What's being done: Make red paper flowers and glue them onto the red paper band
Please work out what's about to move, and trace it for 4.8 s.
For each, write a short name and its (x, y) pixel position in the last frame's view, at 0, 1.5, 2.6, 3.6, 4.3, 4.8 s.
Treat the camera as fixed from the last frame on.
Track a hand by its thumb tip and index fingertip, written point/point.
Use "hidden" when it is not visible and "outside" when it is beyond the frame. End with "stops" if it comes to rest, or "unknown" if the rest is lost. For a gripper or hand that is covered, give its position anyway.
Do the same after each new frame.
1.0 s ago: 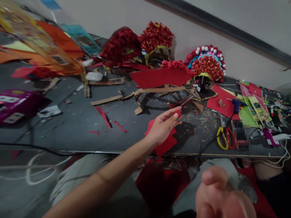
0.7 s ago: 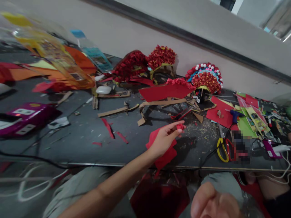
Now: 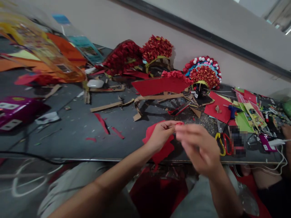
small red paper flower: (179, 124) (188, 122) (186, 115) stops
red paper piece for a flower: hidden (161, 131) (175, 126) (175, 133) (181, 131) (177, 133)
left hand: (183, 127)/(182, 124) (160, 131)/(160, 125) (176, 127)/(177, 126) (178, 129)/(175, 136) (182, 134)/(184, 138) (178, 128)/(179, 135)

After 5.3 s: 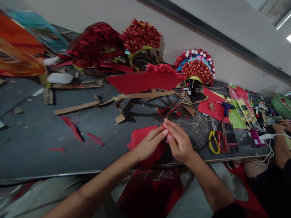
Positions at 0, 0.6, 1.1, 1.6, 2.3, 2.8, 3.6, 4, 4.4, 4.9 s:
red paper piece for a flower: (164, 128) (166, 126) (169, 133) (172, 134) (170, 133) (169, 128) (167, 133) (171, 134) (168, 134) (170, 131)
left hand: (170, 128)/(174, 133) (169, 129)/(173, 132) (171, 132)/(167, 143) (174, 135)/(173, 141) (173, 134)/(171, 137) (171, 129)/(176, 133) (171, 133)/(177, 135) (173, 135)/(177, 141) (172, 134)/(174, 140) (171, 129)/(169, 141)
right hand: (169, 137)/(161, 123) (170, 136)/(166, 119) (173, 138)/(165, 125) (175, 134)/(166, 131) (173, 131)/(166, 130) (171, 133)/(170, 117) (173, 135)/(163, 128) (177, 133)/(165, 130) (172, 133)/(161, 126) (172, 133)/(165, 122)

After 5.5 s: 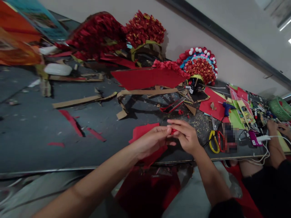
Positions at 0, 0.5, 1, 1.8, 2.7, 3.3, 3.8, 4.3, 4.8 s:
red paper piece for a flower: (174, 130) (173, 126) (171, 128) (178, 120) (185, 115) stops
red paper piece for a flower: hidden hidden hidden hidden (155, 130) (158, 121) (172, 124) (174, 129) (168, 126)
left hand: (173, 129)/(176, 135) (174, 126)/(176, 127) (175, 127)/(175, 132) (168, 130)/(167, 124) (154, 119)/(154, 120) (163, 117)/(158, 116) (162, 123)/(170, 124) (171, 131)/(177, 120) (162, 124)/(173, 122)
right hand: (175, 131)/(165, 127) (174, 129)/(168, 114) (172, 130)/(164, 120) (178, 121)/(173, 120) (186, 117)/(185, 111) (166, 130)/(167, 115) (171, 124)/(169, 118) (171, 125)/(171, 124) (171, 125)/(163, 130)

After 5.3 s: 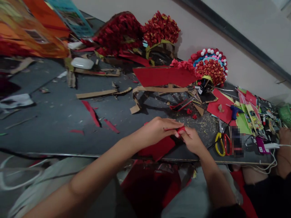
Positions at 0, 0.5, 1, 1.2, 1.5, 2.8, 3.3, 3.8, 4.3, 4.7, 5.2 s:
red paper piece for a flower: (181, 130) (182, 133) (187, 133) (187, 129) (189, 133) (185, 130) (188, 134) (183, 131) (183, 129) (186, 125) (189, 121)
left hand: (178, 132)/(186, 129) (181, 129)/(186, 134) (184, 131)/(191, 133) (182, 130)/(190, 133) (185, 137)/(185, 140) (182, 133)/(186, 133) (185, 138)/(197, 132) (179, 132)/(184, 132) (179, 129)/(187, 125) (181, 131)/(192, 118) (160, 133)/(159, 119)
right hand: (179, 130)/(180, 139) (183, 131)/(178, 138) (185, 135)/(181, 142) (187, 128)/(183, 139) (183, 134)/(183, 145) (180, 132)/(178, 141) (186, 133)/(185, 146) (181, 129)/(182, 143) (184, 126)/(183, 139) (184, 125)/(182, 134) (194, 114)/(197, 125)

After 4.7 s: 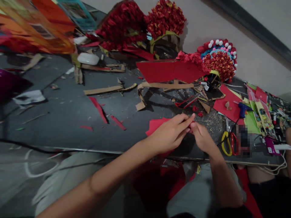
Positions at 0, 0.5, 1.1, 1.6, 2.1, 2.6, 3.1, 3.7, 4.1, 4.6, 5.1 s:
red paper piece for a flower: hidden hidden (162, 130) (167, 126) (179, 111) (178, 106) (188, 115) (187, 122) (188, 126) (185, 124) (190, 125)
left hand: (187, 129)/(199, 116) (165, 129)/(164, 116) (165, 114)/(164, 115) (165, 112)/(164, 111) (170, 104)/(164, 103) (180, 114)/(183, 114) (187, 119)/(193, 110) (191, 121)/(191, 125) (190, 127)/(190, 132) (191, 124)/(189, 126) (191, 125)/(192, 131)
right hand: (191, 123)/(188, 132) (201, 111)/(203, 123) (195, 179)/outside (199, 181)/outside (189, 148)/(187, 154) (181, 117)/(181, 104) (192, 116)/(185, 111) (191, 124)/(183, 115) (192, 126)/(181, 124) (184, 127)/(181, 112) (193, 123)/(181, 121)

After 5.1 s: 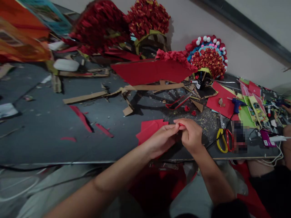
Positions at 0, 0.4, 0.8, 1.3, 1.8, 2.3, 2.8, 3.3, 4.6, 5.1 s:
red paper piece for a flower: (181, 126) (176, 122) (177, 119) (178, 127) (176, 122) (185, 116) (201, 109) hidden hidden hidden
red paper piece for a flower: hidden hidden hidden hidden hidden hidden (157, 135) (161, 117) (172, 120) (178, 129)
left hand: (181, 126)/(183, 132) (178, 122)/(180, 122) (179, 119)/(181, 122) (176, 125)/(179, 131) (178, 120)/(179, 125) (175, 121)/(174, 126) (155, 131)/(157, 124) (159, 107)/(157, 108) (166, 121)/(174, 119) (183, 131)/(185, 130)
right hand: (184, 124)/(172, 122) (176, 122)/(167, 111) (178, 122)/(171, 113) (183, 126)/(169, 117) (178, 125)/(171, 111) (187, 117)/(182, 114) (199, 111)/(201, 103) (173, 123)/(173, 111) (177, 121)/(171, 113) (182, 126)/(174, 127)

